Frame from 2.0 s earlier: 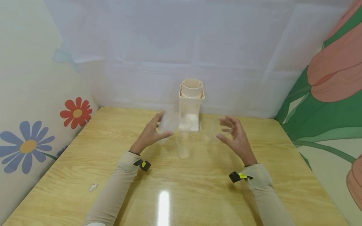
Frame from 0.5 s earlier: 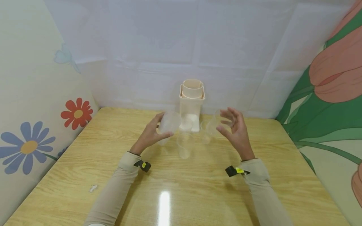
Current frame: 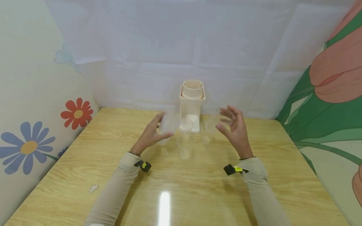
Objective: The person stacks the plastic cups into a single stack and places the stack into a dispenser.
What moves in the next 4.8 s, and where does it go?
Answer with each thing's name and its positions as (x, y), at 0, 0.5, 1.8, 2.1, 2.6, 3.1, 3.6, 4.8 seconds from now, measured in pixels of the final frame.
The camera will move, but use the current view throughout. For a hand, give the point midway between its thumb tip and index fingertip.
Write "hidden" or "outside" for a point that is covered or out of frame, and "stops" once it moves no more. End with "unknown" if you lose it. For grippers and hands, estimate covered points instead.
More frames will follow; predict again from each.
clear plastic cup: (214, 121) (213, 119) (207, 114) (205, 113) (202, 113) (198, 112) (194, 111) (184, 109)
right hand: (225, 116) (224, 115) (218, 110) (216, 109) (214, 108) (209, 107) (205, 106) (194, 104)

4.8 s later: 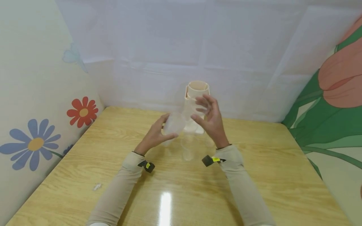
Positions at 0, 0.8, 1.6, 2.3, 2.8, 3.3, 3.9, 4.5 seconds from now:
clear plastic cup: (189, 110) (184, 111) (180, 114) (178, 118) (176, 119) (176, 121) stops
right hand: (200, 106) (194, 107) (190, 110) (186, 112) (184, 114) (183, 116) (181, 119) (182, 121)

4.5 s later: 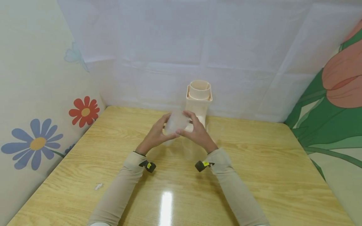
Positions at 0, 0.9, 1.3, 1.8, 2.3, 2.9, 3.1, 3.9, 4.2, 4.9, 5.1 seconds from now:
right hand: (183, 121) (185, 118) (188, 116) (191, 115) (195, 114) (199, 115) unknown

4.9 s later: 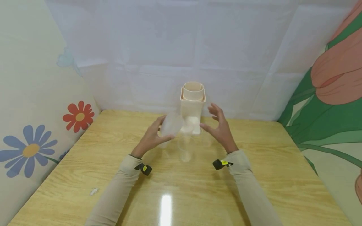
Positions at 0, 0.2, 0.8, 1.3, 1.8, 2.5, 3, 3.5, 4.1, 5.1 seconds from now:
right hand: (208, 114) (210, 114) (212, 116) (214, 117) (215, 118) (216, 122) (215, 123) unknown

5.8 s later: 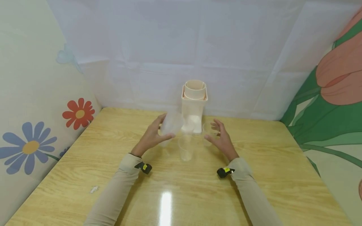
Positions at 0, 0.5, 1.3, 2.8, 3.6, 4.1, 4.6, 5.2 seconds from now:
clear plastic cup: (210, 134) (210, 133) (212, 130) (213, 127) (214, 124) (214, 121) (211, 119) (208, 116)
right hand: (212, 128) (213, 128) (217, 124) (219, 120) (222, 117) (223, 115) (221, 112) (219, 110)

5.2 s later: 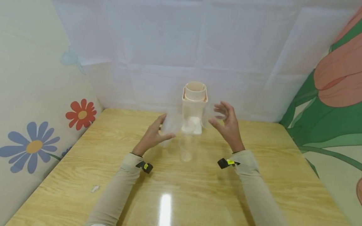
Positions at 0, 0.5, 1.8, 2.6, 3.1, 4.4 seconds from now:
clear plastic cup: (208, 117) (205, 116) (196, 113) (190, 111) (186, 110) (179, 116)
right hand: (219, 111) (216, 110) (207, 107) (201, 105) (197, 104) (188, 109)

